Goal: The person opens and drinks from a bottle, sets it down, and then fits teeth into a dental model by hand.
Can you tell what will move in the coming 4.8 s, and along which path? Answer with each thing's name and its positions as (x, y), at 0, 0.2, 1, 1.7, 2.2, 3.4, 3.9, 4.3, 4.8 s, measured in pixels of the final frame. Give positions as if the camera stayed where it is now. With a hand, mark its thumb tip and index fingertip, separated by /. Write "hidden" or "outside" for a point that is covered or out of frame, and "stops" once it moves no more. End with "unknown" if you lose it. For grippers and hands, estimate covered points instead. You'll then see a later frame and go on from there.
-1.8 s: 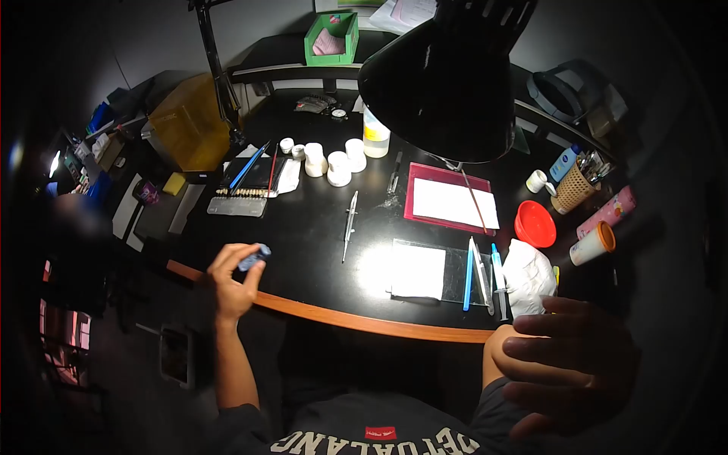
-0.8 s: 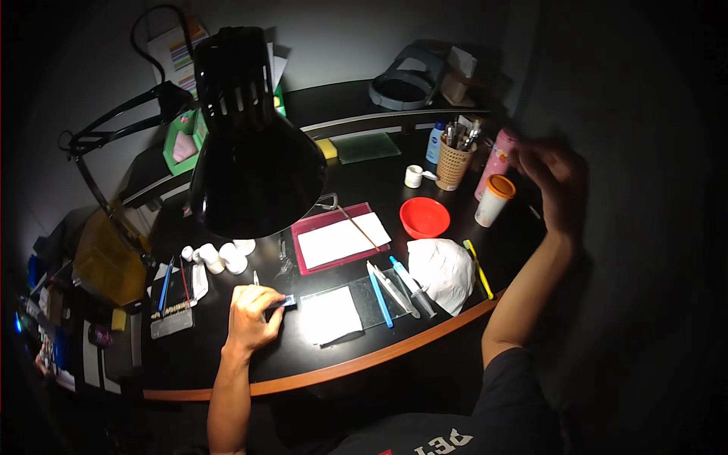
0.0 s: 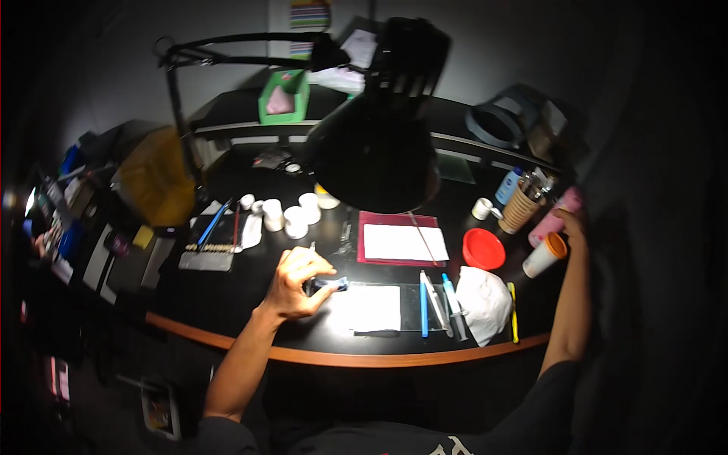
pink drinking bottle: (553, 221) (578, 204) (363, 450) (348, 440) (342, 412) outside hidden hidden outside
pink bottle cap: (572, 198) (608, 185) (355, 438) (335, 433) (334, 407) (268, 319) (281, 307) (275, 316) (260, 336)
left hand: (334, 289)/(330, 275) (345, 329)/(341, 323) outside outside/(359, 433) (345, 416)/(353, 391) (255, 309)/(273, 308) (260, 305)/(273, 307) (260, 309)/(275, 305) (250, 349)/(255, 313)
right hand: (554, 209)/(563, 201) (587, 192)/(595, 190) outside/(340, 439) (335, 427)/(334, 409) (324, 421)/(322, 393) outside unknown

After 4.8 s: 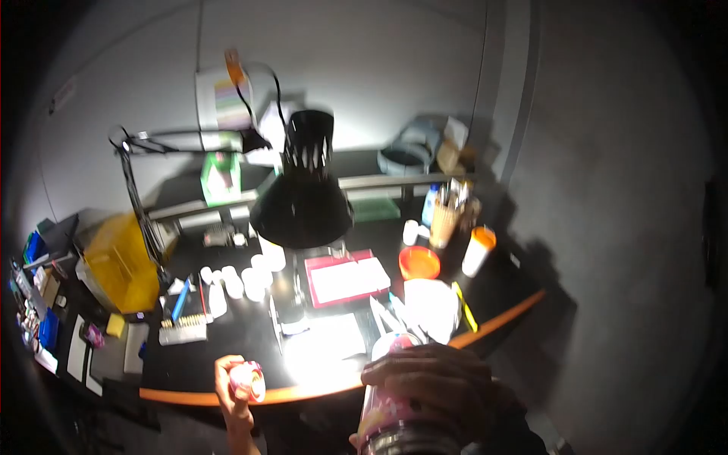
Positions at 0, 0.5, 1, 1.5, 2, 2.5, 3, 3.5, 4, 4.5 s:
pink drinking bottle: (400, 404) outside outside outside outside (400, 175) (397, 199) (400, 227) (356, 246) (356, 246)
pink bottle cap: (247, 381) (380, 422) (389, 430) (400, 440) (413, 450) (522, 170) (480, 185) (474, 197) stops
left hand: (242, 387)/(238, 362) (396, 430)/(394, 389) (465, 387)/(468, 368) (481, 428)/(487, 412) (419, 453)/(437, 438) (256, 372)/(257, 380) (255, 367)/(256, 376) (259, 364)/(259, 372) (270, 366)/(267, 369) (279, 328)/(274, 313)
right hand: (365, 427)/(374, 377) (382, 438)/(385, 404) (427, 389)/(423, 382) (461, 426)/(458, 404) (411, 451)/(413, 420) (519, 191)/(538, 168) (474, 198)/(482, 190) (470, 211)/(473, 203) (503, 193)/(513, 187) (305, 320)/(296, 304)

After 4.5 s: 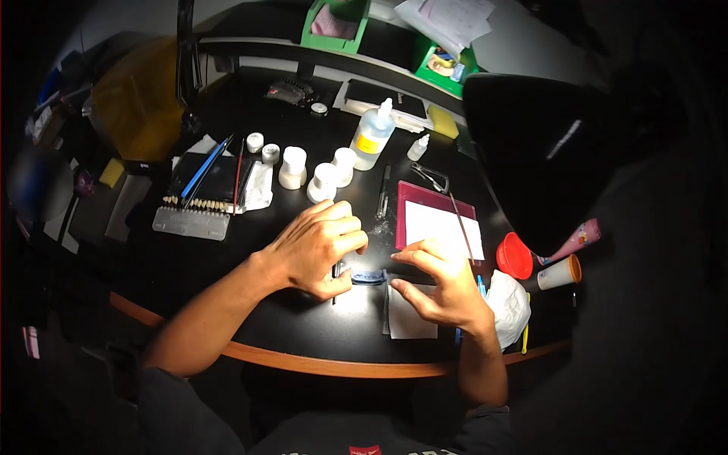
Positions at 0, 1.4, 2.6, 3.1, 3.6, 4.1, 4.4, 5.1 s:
blue dental model: (369, 278) (382, 260) (382, 261) (381, 261) (382, 260) (381, 260) (382, 260) (383, 270)
left hand: (350, 276)/(353, 253) (363, 267)/(370, 248) (361, 267)/(370, 250) (362, 267)/(370, 249) (367, 268)/(370, 249) (364, 267)/(369, 248) (365, 269)/(370, 248) (372, 277)/(381, 257)
right hand: (396, 284)/(396, 259) (390, 271)/(396, 252) (388, 273)/(393, 251) (389, 272)/(395, 251) (390, 272)/(397, 251) (389, 271)/(395, 252) (390, 272)/(397, 252) (381, 279)/(385, 256)

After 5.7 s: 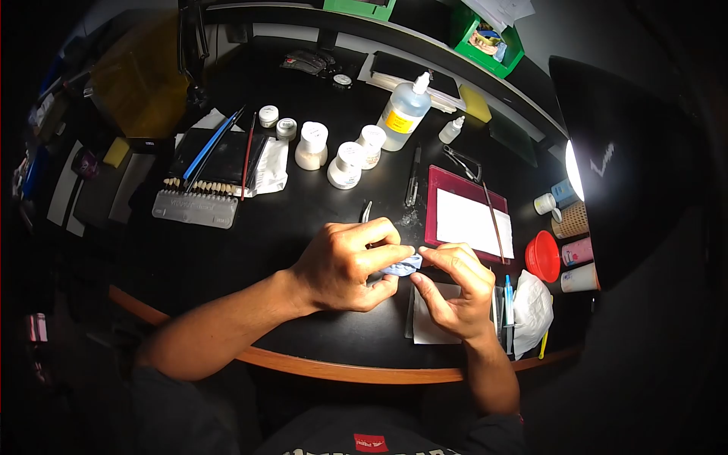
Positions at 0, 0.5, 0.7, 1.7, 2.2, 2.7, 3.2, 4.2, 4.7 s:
blue dental model: (403, 265) (404, 262) (409, 260) (415, 253) (422, 263) (418, 265) stops
left hand: (389, 274)/(407, 250) (395, 266)/(416, 234) (400, 263)/(417, 231) (409, 269)/(413, 247) (412, 280)/(418, 255) (410, 276)/(414, 254) (410, 276)/(410, 251) (401, 267)/(403, 246) (404, 271)/(408, 256)
right hand: (412, 277)/(421, 253) (415, 276)/(426, 254) (413, 279)/(424, 260) (423, 273)/(437, 269) (419, 273)/(434, 249) (415, 275)/(429, 253) (414, 274)/(429, 253) (415, 274)/(428, 252) (417, 274)/(426, 247)

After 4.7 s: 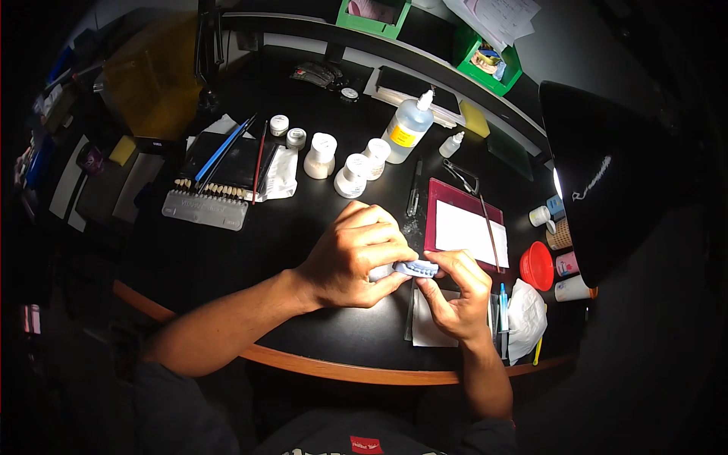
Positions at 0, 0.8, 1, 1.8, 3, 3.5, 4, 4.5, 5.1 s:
left hand: (406, 275)/(411, 260) (405, 273)/(409, 253) (403, 276)/(409, 254) (402, 285)/(410, 263) (397, 285)/(405, 269) (393, 284)/(400, 269) (394, 284)/(400, 268) (397, 287)/(405, 267) (412, 284)/(415, 259)
right hand: (418, 279)/(426, 253) (417, 278)/(428, 256) (418, 279)/(431, 259) (410, 283)/(425, 272) (405, 289)/(420, 269) (403, 289)/(416, 267) (403, 289)/(416, 267) (406, 287)/(419, 270) (406, 289)/(426, 259)

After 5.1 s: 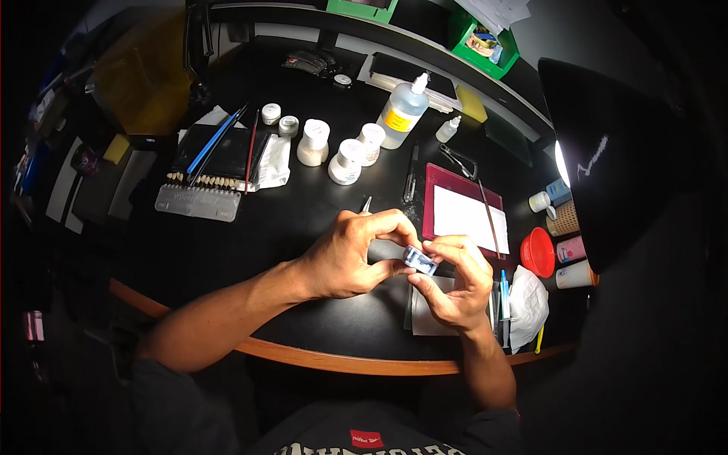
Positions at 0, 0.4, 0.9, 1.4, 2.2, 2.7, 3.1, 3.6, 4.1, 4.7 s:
left hand: (410, 271)/(412, 245) (402, 260)/(415, 233) stops
right hand: (404, 277)/(424, 245) (417, 265)/(433, 250) (421, 264)/(437, 241) (420, 265)/(437, 242) (420, 263)/(435, 240) (418, 263)/(431, 239) stops

